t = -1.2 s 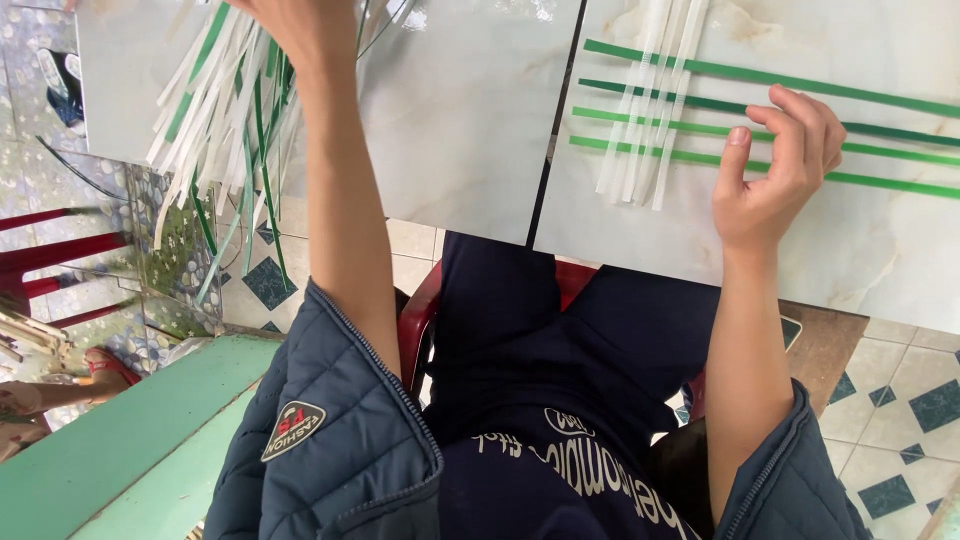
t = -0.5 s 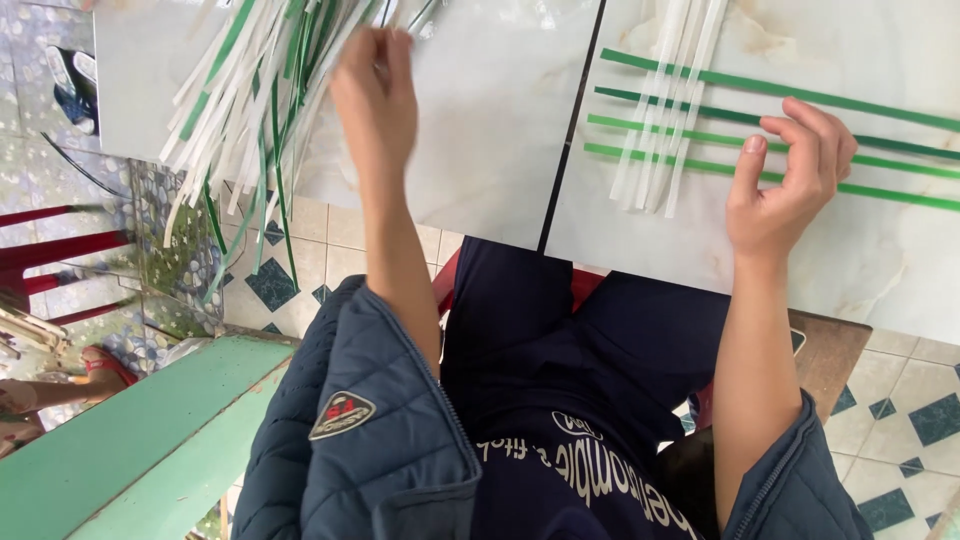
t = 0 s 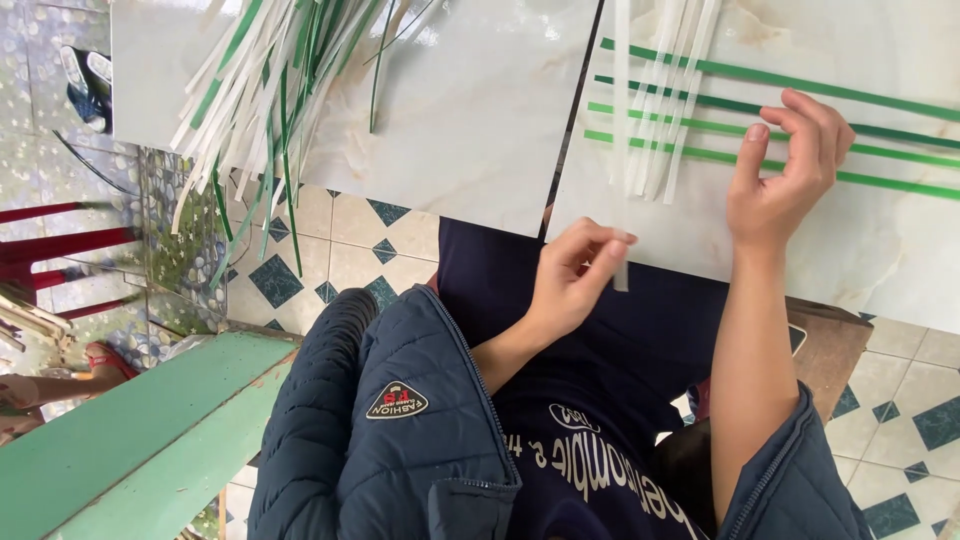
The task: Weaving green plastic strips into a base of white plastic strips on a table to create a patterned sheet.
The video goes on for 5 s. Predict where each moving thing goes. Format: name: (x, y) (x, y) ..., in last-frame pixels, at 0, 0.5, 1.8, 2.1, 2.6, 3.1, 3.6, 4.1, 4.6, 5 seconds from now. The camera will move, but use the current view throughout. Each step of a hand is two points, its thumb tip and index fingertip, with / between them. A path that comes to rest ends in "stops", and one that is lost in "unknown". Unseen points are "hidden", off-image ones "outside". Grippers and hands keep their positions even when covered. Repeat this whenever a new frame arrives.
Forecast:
translucent white plastic strip: (621, 127) (673, 128) (844, 78) (878, 69) (787, 48) (798, 61) (812, 70) (807, 81) (787, 90) (782, 98)
left hand: (618, 244)/(629, 242) (662, 251)/(653, 255) (712, 118)/(704, 83) (700, 126)/(693, 68) (695, 125)/(697, 88) stops
right hand: (765, 125)/(763, 117) (765, 126)/(758, 120) (790, 143)/(773, 155) (813, 143)/(795, 145) (842, 3)/(829, 17) (848, 12)/(837, 24) (856, 28)/(837, 37) (844, 52)/(829, 52) (809, 71)/(798, 86) (796, 85)/(798, 84)

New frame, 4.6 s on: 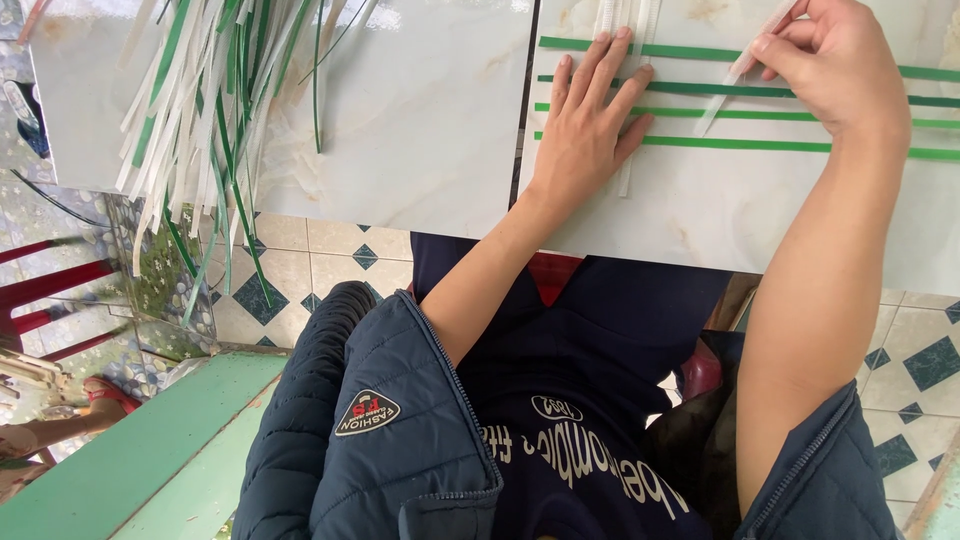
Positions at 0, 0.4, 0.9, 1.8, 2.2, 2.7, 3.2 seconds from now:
translucent white plastic strip: (739, 66) (736, 75) (729, 86) (687, 90) (644, 91) (654, 88) (656, 84)
left hand: (645, 108)/(647, 77) (646, 108)/(646, 78) (644, 109)/(646, 77) (627, 102)/(648, 75) (624, 110)/(648, 73) (626, 142)/(650, 65) (626, 142)/(650, 65)
right hand: (761, 44)/(751, 61) (749, 59)/(751, 59) (741, 63)/(747, 74) (676, 149)/(698, 35) (636, 171)/(663, 56) (637, 176)/(670, 41) (633, 182)/(663, 45)

